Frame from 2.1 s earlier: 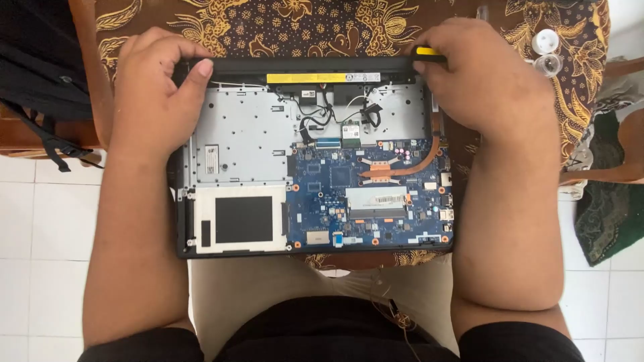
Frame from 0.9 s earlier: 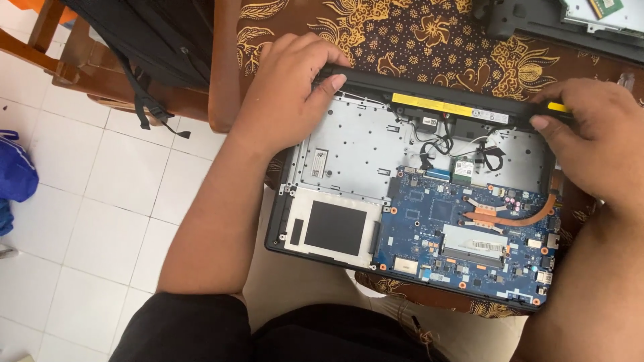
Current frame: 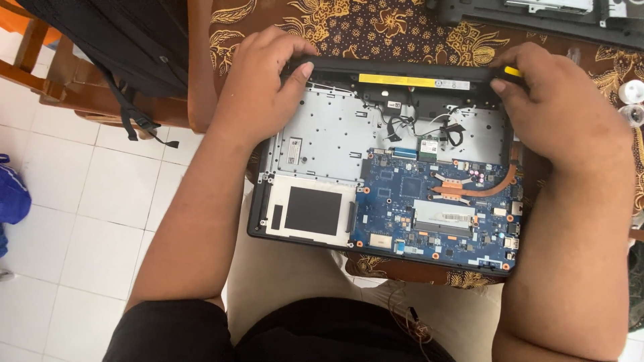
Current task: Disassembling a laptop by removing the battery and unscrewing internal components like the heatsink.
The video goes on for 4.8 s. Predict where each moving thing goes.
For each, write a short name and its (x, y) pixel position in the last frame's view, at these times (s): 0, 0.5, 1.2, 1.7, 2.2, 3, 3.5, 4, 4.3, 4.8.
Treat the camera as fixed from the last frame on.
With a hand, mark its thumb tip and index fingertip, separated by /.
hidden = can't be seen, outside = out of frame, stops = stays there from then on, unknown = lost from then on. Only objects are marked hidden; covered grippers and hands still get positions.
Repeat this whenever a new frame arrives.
long black battery with yellow label: (404, 76) (407, 68) (409, 51) (393, 63) (382, 70) outside outside outside outside outside
yellow and black screwdriver: (514, 72) (512, 70) (523, 61) (507, 78) (493, 91) outside outside outside outside (542, 51)
left hand: (305, 67)/(313, 53) (306, 53)/(307, 40) (289, 36)/(291, 28) (277, 39)/(276, 18) (268, 38)/(272, 21) (291, 47)/(307, 30) (293, 48)/(304, 31) (298, 50)/(306, 33) (305, 52)/(313, 37) (305, 53)/(317, 43)
right hand: (506, 84)/(501, 68) (503, 79)/(502, 65) (489, 75)/(502, 34) (476, 89)/(482, 46) (453, 102)/(461, 66) outside outside outside outside (499, 67)/(489, 59)

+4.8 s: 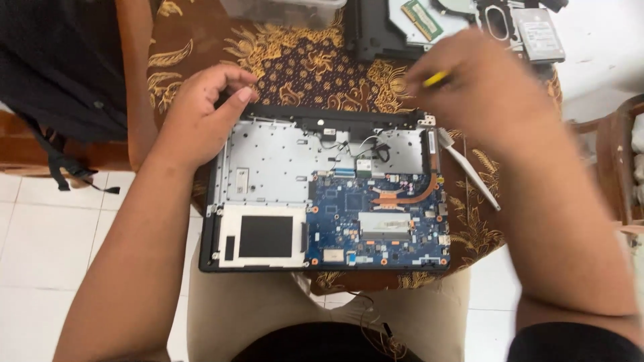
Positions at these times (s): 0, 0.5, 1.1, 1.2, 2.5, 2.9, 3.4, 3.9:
yellow and black screwdriver: (439, 78) (376, 133) (373, 131) (371, 133) (510, 22) (501, 3) (442, 71) (393, 133)
right hand: (411, 93)/(403, 86) (357, 144)/(356, 125) (374, 139)/(361, 126) (370, 144)/(361, 125) (493, 17)/(499, 8) (489, 1)/outside (410, 74)/(411, 77) (371, 143)/(369, 142)

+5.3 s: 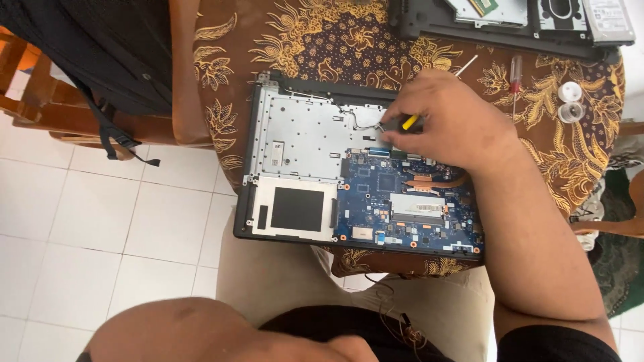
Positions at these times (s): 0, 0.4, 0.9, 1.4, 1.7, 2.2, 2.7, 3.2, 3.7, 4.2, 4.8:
yellow and black screwdriver: (413, 122) (418, 116) (411, 125) (399, 121) (399, 121) (401, 127) (398, 129) (395, 122) (401, 124) stops
thin black and white antenna wires: (352, 114) (353, 113) (353, 115) (350, 118) (350, 116) (351, 118) (368, 125) (370, 122) (368, 125) (372, 126) (374, 121)
right hand: (384, 141)/(385, 128) (413, 125)/(390, 118) (379, 144)/(391, 136) (377, 138)/(383, 131) (394, 135)/(385, 131) (401, 138)/(392, 128) (380, 139)/(388, 132) (386, 134)/(389, 123) (379, 135)/(388, 126) (388, 136)/(392, 130) (389, 132)/(392, 128)

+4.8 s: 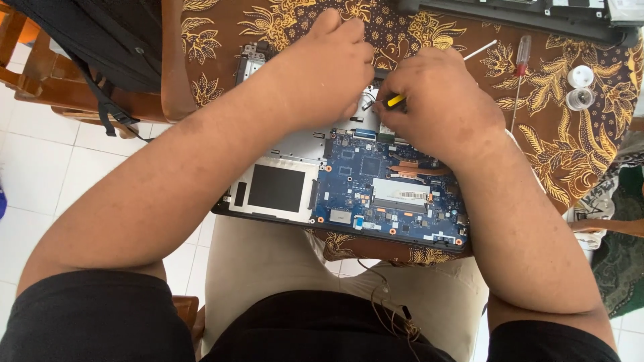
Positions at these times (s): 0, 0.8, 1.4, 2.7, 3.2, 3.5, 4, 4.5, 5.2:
yellow and black screwdriver: (396, 101) (392, 122) (430, 88) (426, 95) stops
thin black and white antenna wires: (368, 100) (352, 117) (373, 48) (333, 27) (332, 50) (308, 54) (277, 62) (296, 74) (271, 46)
left hand: (358, 96)/(346, 81) (343, 114)/(342, 112) (360, 71)/(350, 67) (349, 46)/(340, 48) (349, 21)/(345, 35) (326, 8)/(338, 26) (294, 30)/(298, 16) (285, 78)/(287, 63) (266, 33)/(270, 40)
right hand: (382, 111)/(385, 107) (358, 124)/(368, 117) (389, 86)/(386, 68) (383, 88)/(388, 90) (381, 88)/(390, 90) (383, 86)/(393, 88) stops

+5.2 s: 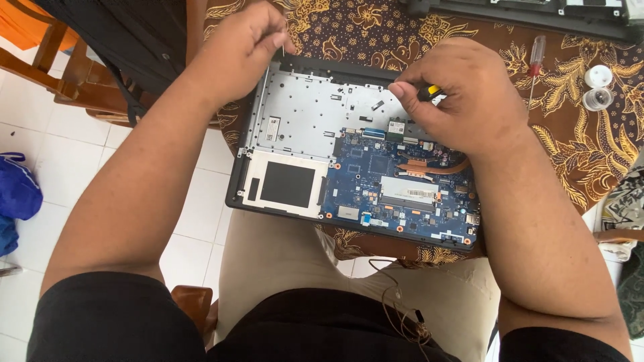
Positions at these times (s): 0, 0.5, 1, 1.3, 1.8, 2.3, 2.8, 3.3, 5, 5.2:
yellow and black screwdriver: (431, 93) (429, 93) (444, 84) (474, 60) (493, 38) (488, 46) (464, 75) (466, 77) (474, 65) (467, 64)
thin black and white antenna wires: (284, 48) (308, 25) (352, 52) (352, 39) (352, 52) stops
black display cable: hidden hidden (415, 108) (415, 108) (415, 108) (414, 94) (425, 93) (431, 89) (444, 33) (434, 46)
left hand: (280, 35)/(283, 43) (301, 34)/(300, 38) (327, 53)/(321, 60) (327, 37)/(336, 44) (421, 97)/(395, 93) (391, 97)/(379, 101) (408, 99)/(399, 95) (413, 84)/(409, 65) (397, 30)/(397, 26) (343, 76)/(344, 77)
right hand: (393, 84)/(403, 88) (392, 87)/(400, 89) (401, 77)/(410, 78) (432, 48)/(440, 57) (467, 32)/(467, 43) (475, 53)/(468, 53) (452, 93)/(458, 94) (450, 91)/(476, 96) (468, 76)/(479, 83) (454, 70)/(460, 74)

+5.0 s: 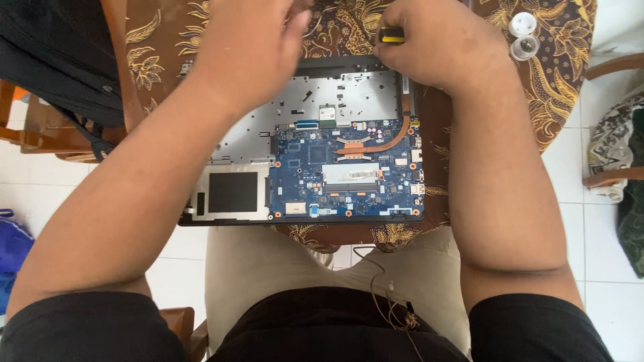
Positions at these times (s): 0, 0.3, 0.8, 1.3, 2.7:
yellow and black screwdriver: (392, 36) (385, 37) (399, 21) outside (337, 35)
black display cable: (352, 10) (346, 25) (361, 18) hidden hidden
left hand: (301, 17)/(301, 13) (263, 73)/(269, 74) (249, 113)/(260, 85) (283, 124)/(292, 104) (328, 113)/(315, 111)
right hand: (389, 48)/(403, 53) (374, 45)/(383, 48) (377, 32)/(375, 27) (375, 9)/(397, 4) (335, 20)/outside

